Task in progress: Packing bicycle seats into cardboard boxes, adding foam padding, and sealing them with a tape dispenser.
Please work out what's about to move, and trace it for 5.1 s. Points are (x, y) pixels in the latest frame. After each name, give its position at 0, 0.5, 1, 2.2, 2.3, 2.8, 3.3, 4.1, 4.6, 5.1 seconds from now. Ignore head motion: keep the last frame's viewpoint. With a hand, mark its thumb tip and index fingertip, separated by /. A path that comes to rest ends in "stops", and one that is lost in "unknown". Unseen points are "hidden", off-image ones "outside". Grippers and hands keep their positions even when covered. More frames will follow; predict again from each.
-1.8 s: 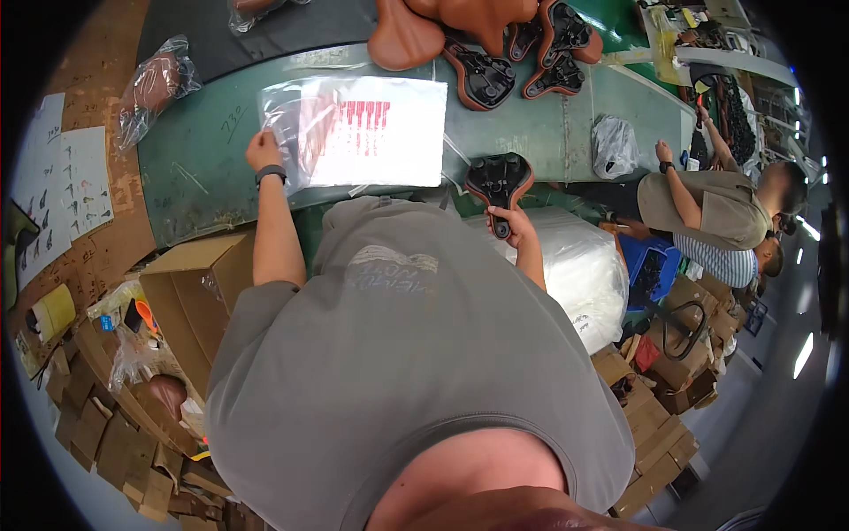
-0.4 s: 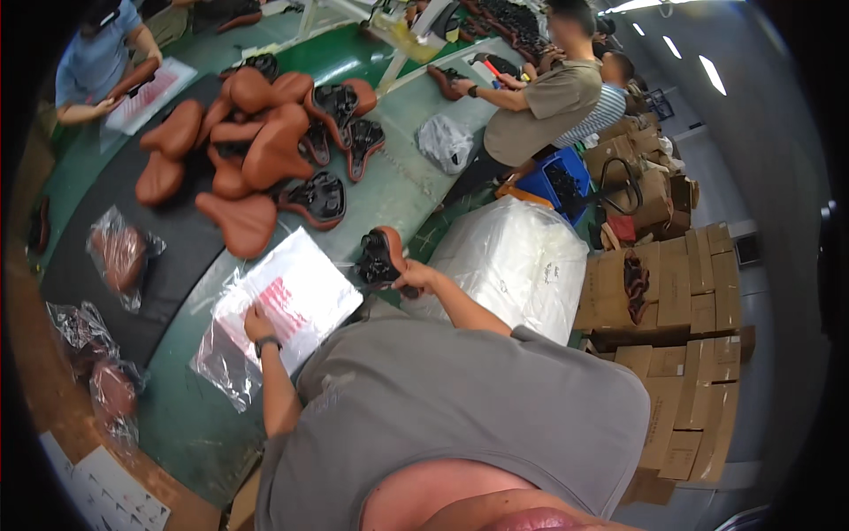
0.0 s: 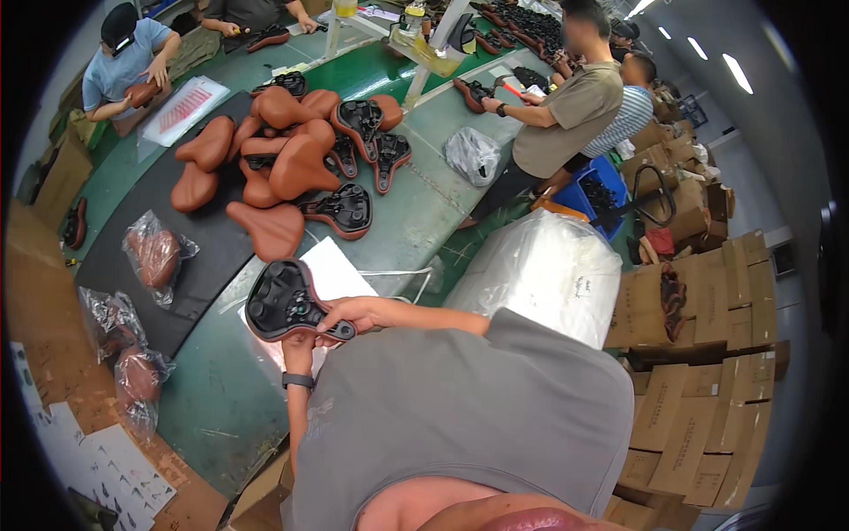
brown bicycle seat: (289, 303) (295, 284) (251, 313) (141, 303) stops
brown bicycle seat: (340, 210) (340, 210) (340, 210) (408, 265) (396, 264) (290, 266) (282, 261) (208, 305) (191, 361) (191, 361)
brown bicycle seat: hidden hidden hidden (296, 239) (296, 239) (296, 239) (296, 239) (342, 240) (393, 248) (402, 253)
clear plastic bag: (285, 348) (309, 337) (228, 326) (139, 304) stops
clear plastic bag: hidden hidden hidden (317, 298) (311, 299) (314, 319) (327, 323) (198, 332) (192, 363) (192, 363)
left hand: (312, 328)/(316, 329) (258, 342)/(263, 341) (145, 357)/(147, 353) (311, 302)/(309, 304) (307, 309)/(303, 315) (280, 335)/(282, 325) (296, 285)/(299, 279) (164, 356)/(161, 355) (356, 283)/(345, 281) (342, 281)/(340, 287)
right hand: (322, 330)/(305, 321) (335, 321)/(308, 296) (324, 288)/(317, 282) (424, 283)/(434, 252) (416, 280)/(411, 271) (316, 294)/(309, 294) (304, 273)/(295, 276) (363, 206)/(372, 224) (419, 245)/(409, 264) (425, 277)/(431, 269)

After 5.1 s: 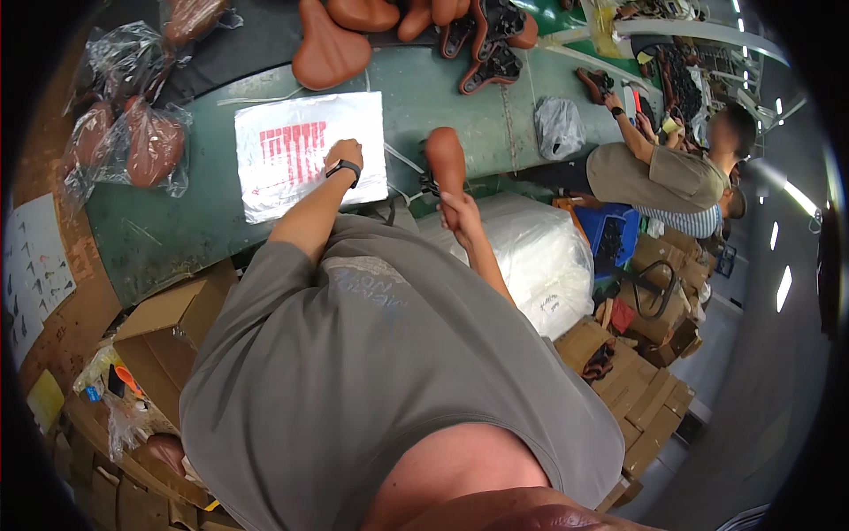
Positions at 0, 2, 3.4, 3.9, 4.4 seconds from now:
brown bicycle seat: (444, 162) (117, 248) stops
brown bicycle seat: (328, 50) (328, 50) (332, 126) (359, 106) (278, 71)
clear plastic bag: (312, 153) (117, 244) stops
clear plastic bag: hidden (304, 159) (316, 177) (309, 173) (231, 85)
left hand: (360, 143)/(354, 147) (371, 151)/(359, 145) (315, 182)/(324, 180) (250, 161)/(261, 170) (131, 100)/(136, 91)
right hand: (447, 198)/(453, 192) (436, 180)/(449, 168) (339, 167)/(330, 163) (378, 178)/(365, 134) (452, 83)/(470, 91)

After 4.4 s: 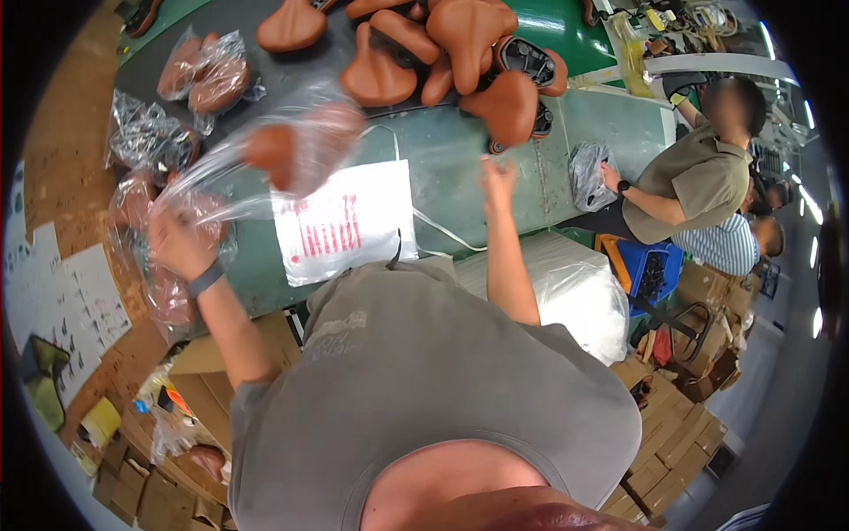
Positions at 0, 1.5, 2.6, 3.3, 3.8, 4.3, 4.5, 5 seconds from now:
brown bicycle seat: (308, 146) (199, 150) stops
brown bicycle seat: (505, 106) (469, 266) (318, 210) (359, 176) (152, 231) stops
brown bicycle seat: (522, 124) (522, 124) (522, 124) (522, 124) (532, 131) (461, 246) (459, 244) (441, 229)
clear plastic bag: (265, 157) (196, 151) stops
clear plastic bag: hidden (350, 211) (327, 232) (342, 170) (152, 232) stops
left hand: (169, 211)/(170, 199) (395, 216)/(390, 216) (300, 280)/(311, 271) (272, 195)/(278, 183) (267, 203)/(267, 198) (397, 217)/(390, 215) (395, 215)/(389, 215) (370, 222)/(368, 223)
right hand: (477, 158)/(497, 159) (477, 272)/(464, 276) (334, 255)/(324, 256) (401, 188)/(395, 181) (499, 137)/(523, 141) (458, 264)/(461, 260) (458, 257)/(454, 261) (433, 269)/(440, 256)

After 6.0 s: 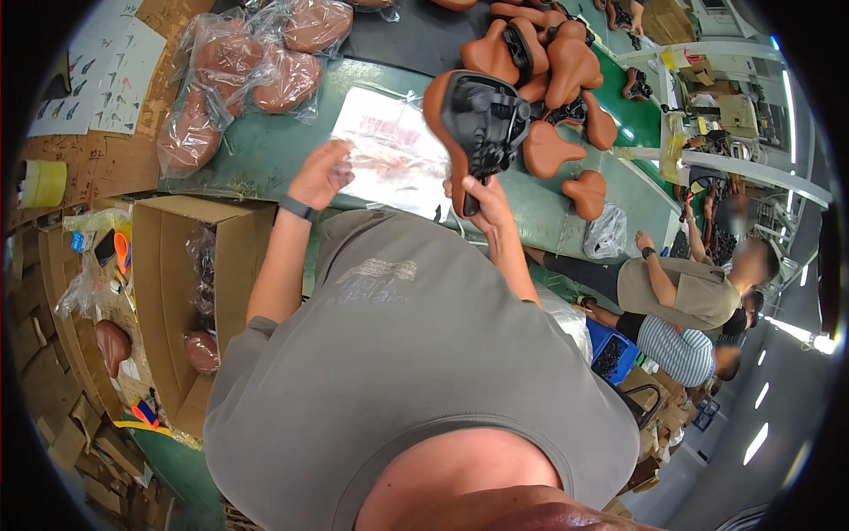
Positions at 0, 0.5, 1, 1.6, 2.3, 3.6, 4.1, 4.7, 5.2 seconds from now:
brown bicycle seat: (478, 126) (468, 106) (315, 31) stops
brown bicycle seat: (549, 150) (549, 150) (549, 150) (496, 169) (508, 181) (511, 185) (509, 183) (506, 182) (502, 179)
clear plastic bag: (391, 166) (471, 103) (313, 31) stops
left hand: (338, 138)/(346, 139) (417, 151)/(418, 141) (315, 38)/(312, 32) (387, 151)/(389, 135) (503, 194)/(498, 143) (509, 192)/(500, 152) (504, 178)/(498, 150) (502, 169)/(498, 150) (484, 149)/(479, 143)
right hand: (462, 176)/(459, 157) (446, 151)/(458, 138) (521, 152)/(536, 154) (505, 181)/(496, 186) (496, 219)/(511, 215) (500, 221)/(515, 221) (497, 221)/(515, 220) (495, 219)/(514, 219) (498, 218)/(523, 199)

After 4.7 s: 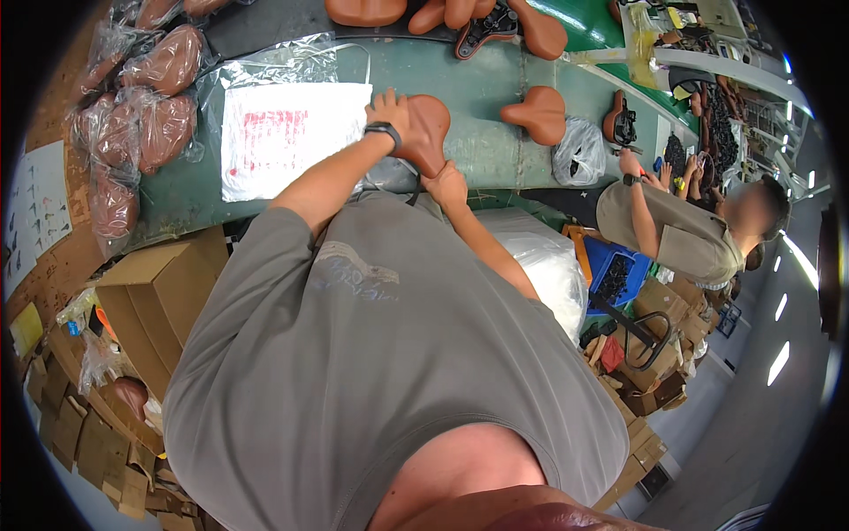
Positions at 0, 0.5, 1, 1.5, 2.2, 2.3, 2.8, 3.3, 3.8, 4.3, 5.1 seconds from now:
brown bicycle seat: (421, 131) (413, 131) (453, 167) (448, 140) (399, 92) (380, 116) (186, 17) hidden hidden hidden hidden
brown bicycle seat: (537, 114) (537, 114) (537, 114) (537, 114) (537, 114) (537, 114) (545, 120) (490, 170) (453, 159) (259, 134) (385, 114)
clear plastic bag: hidden (293, 133) (293, 133) (290, 130) (318, 144) (348, 109) (155, 45) hidden hidden hidden hidden
clear plastic bag: hidden hidden hidden hidden hidden hidden hidden (289, 138) (290, 138) (287, 184) (350, 63)
left hand: (414, 118)/(404, 96) (386, 101)/(382, 94) (343, 149)/(330, 126) (349, 114)/(349, 114) (288, 124)/(296, 131) (339, 89)/(338, 97) (100, 111)/(98, 118) (349, 139)/(340, 134) (322, 134)/(326, 136) (285, 175)/(290, 170) (355, 72)/(363, 60)
right hand: (421, 175)/(446, 169) (421, 176)/(447, 146) (458, 188)/(443, 195) (443, 173)/(437, 173) (407, 166)/(407, 120) (414, 164)/(430, 98) (517, 111)/(538, 135) (515, 190)/(495, 180) (454, 192)/(452, 183) (290, 168)/(284, 154) (402, 117)/(385, 121)

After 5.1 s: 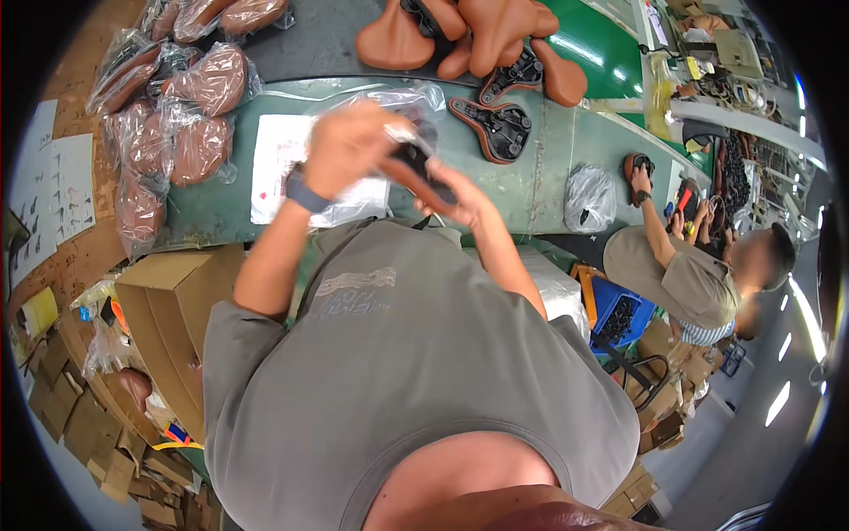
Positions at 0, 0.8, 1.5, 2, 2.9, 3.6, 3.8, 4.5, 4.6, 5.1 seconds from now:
brown bicycle seat: (411, 166) (324, 86) hidden hidden hidden hidden hidden hidden hidden hidden
brown bicycle seat: (495, 129) (489, 150) (486, 207) (466, 201) (331, 176) (228, 108) (221, 117) (96, 129) (106, 123) (202, 5)
clear plastic bag: (385, 126) (324, 90) hidden hidden hidden hidden hidden hidden hidden hidden
clear plastic bag: hidden hidden (320, 171) (319, 176) (327, 220) (149, 208) (165, 188) (98, 132) (97, 125) (196, 3)
left hand: (389, 135)/(396, 124) (315, 132)/(292, 110) (382, 180)/(375, 178) (353, 171)/(357, 172) (337, 196)/(341, 197) (156, 201)/(160, 195) (186, 182)/(194, 181) (122, 146)/(129, 139) (129, 130)/(132, 126) (474, 96)/(449, 98)
right hand: (427, 172)/(411, 171) (475, 153)/(480, 134) (484, 234)/(486, 227) (459, 234)/(454, 222) (356, 203)/(344, 182) (255, 165)/(256, 146) (257, 195)/(253, 159) (315, 153)/(318, 108) (413, 143)/(437, 115) (566, 140)/(569, 141)

